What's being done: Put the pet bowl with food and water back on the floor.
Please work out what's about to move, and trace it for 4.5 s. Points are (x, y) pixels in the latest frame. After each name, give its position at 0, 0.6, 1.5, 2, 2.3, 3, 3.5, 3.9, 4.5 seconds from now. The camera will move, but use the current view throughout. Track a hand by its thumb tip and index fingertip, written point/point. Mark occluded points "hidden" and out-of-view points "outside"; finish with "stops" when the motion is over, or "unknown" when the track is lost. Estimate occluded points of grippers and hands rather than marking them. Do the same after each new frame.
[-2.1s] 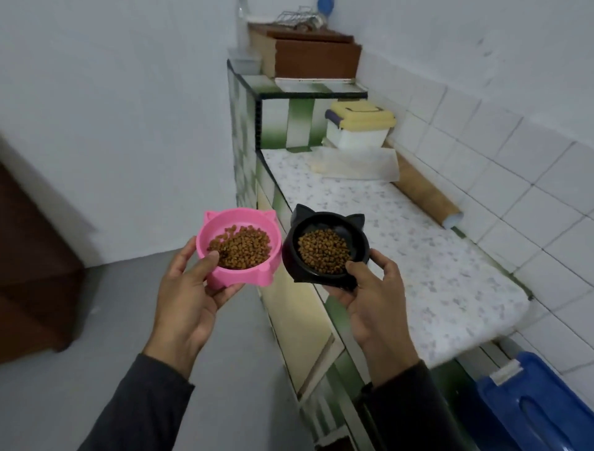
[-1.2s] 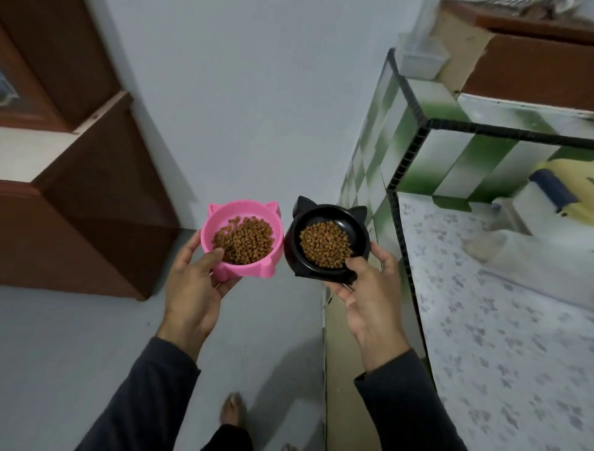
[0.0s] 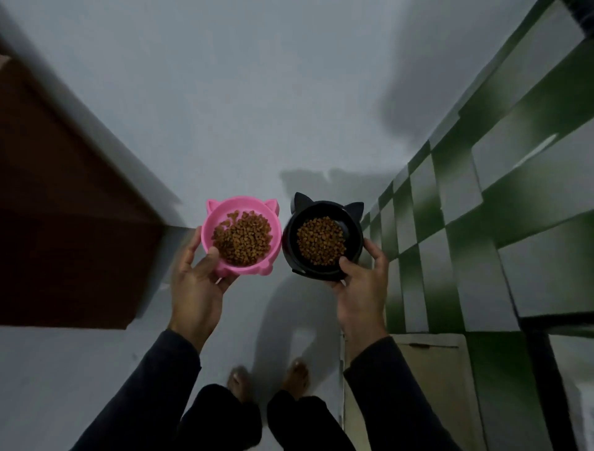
pink cat-ear bowl of kibble: (241, 235) (259, 238) (260, 255) (259, 260) (256, 263) stops
black cat-ear bowl of kibble: (322, 239) (305, 239) (292, 258) (296, 265) stops
left hand: (220, 253)/(209, 226) (245, 246)/(240, 233) (252, 261)/(247, 251) (252, 265)/(246, 256) (251, 268)/(244, 259) (248, 265)/(245, 259) (249, 264)/(246, 261) (252, 267)/(244, 263) (260, 286)/(254, 277)
right hand: (336, 263)/(362, 238) (315, 254)/(329, 240) (298, 269)/(308, 259) (302, 274)/(311, 265) (302, 274)/(311, 267) (308, 270)/(307, 274) (310, 269)/(308, 275) (308, 271)/(311, 272) (295, 289)/(301, 284)

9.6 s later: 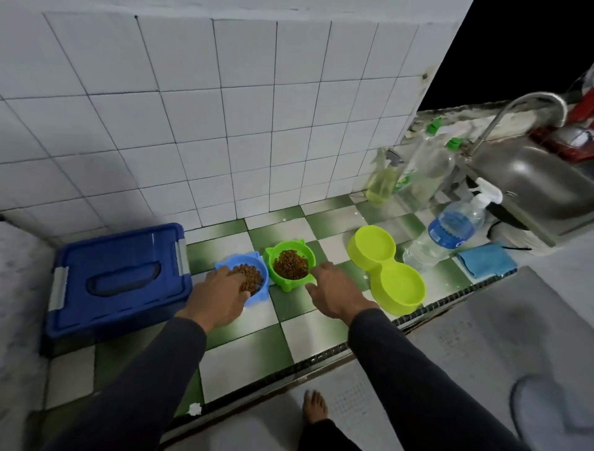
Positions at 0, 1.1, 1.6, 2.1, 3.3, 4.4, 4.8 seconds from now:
blue cat-ear bowl of kibble: (244, 278) (244, 278) (243, 279) (243, 280) (241, 241) (91, 268) outside
green cat-ear bowl of kibble: (291, 264) (291, 264) (290, 265) (290, 262) (306, 218) (197, 197) outside
left hand: (246, 290)/(242, 280) (236, 292)/(220, 277) (232, 290)/(222, 280) (234, 291)/(224, 273) (229, 252)/(213, 233) (58, 300)/(9, 288) outside
right hand: (309, 284)/(313, 273) (303, 269)/(308, 246) (310, 268)/(312, 257) (307, 265)/(308, 250) (328, 222)/(330, 201) (227, 191)/(223, 162) (6, 280)/outside

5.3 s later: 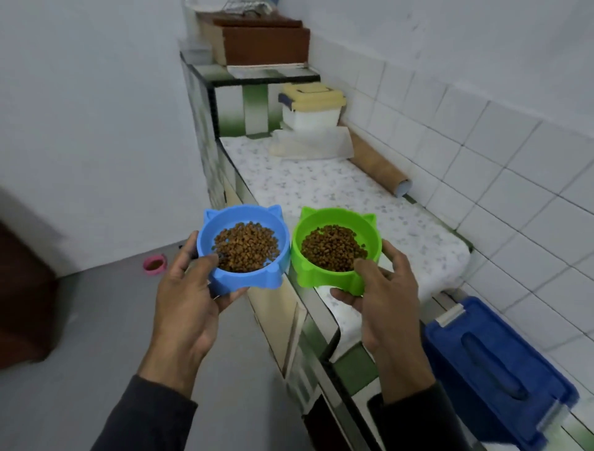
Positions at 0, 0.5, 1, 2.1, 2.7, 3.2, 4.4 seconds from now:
blue cat-ear bowl of kibble: (244, 247) (142, 214) (100, 178) (84, 164) (123, 212) (148, 258) (161, 283)
green cat-ear bowl of kibble: (335, 248) (221, 198) (167, 161) (131, 154) (157, 203) (176, 250) (193, 272)
left hand: (216, 255)/(210, 228) (114, 221)/(100, 202) (78, 182)/(64, 167) (70, 169)/(58, 161) (116, 222)/(106, 213) (142, 265)/(134, 261) (156, 289)/(148, 286)
right hand: (358, 261)/(374, 237) (235, 201)/(246, 182) (179, 161)/(183, 144) (141, 157)/(144, 142) (166, 207)/(169, 195) (182, 253)/(186, 244) (198, 273)/(205, 268)

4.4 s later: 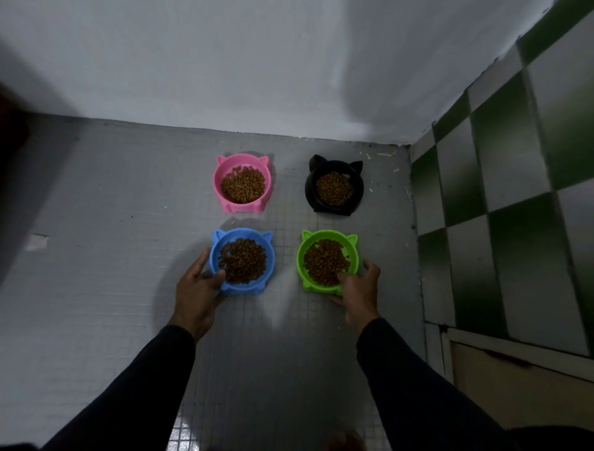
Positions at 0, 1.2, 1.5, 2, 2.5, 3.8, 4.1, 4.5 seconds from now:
left hand: (226, 273)/(212, 249) (217, 272)/(213, 259) (219, 272)/(221, 263) (225, 288)/(213, 275) (211, 334)/(196, 306) unknown
right hand: (341, 275)/(361, 261) (354, 277)/(352, 268) (354, 278)/(354, 268) (346, 291)/(354, 279) (357, 335)/(358, 307) unknown

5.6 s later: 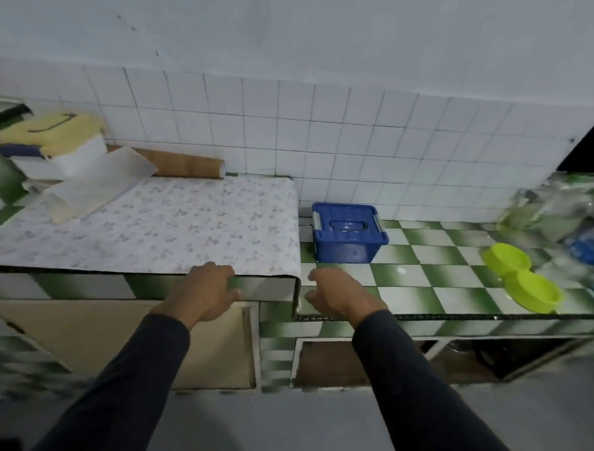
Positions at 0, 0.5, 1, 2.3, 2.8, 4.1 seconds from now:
left hand: (240, 288)/(231, 273) (368, 287)/(358, 271) (461, 289)/(454, 275) (523, 271)/(513, 261) (511, 259)/(503, 247) (494, 248)/(498, 245)
right hand: (308, 292)/(310, 284) (440, 308)/(442, 301) (521, 319)/(524, 315) (593, 297)/(593, 294) (571, 289)/(579, 291) (556, 301)/(551, 305)

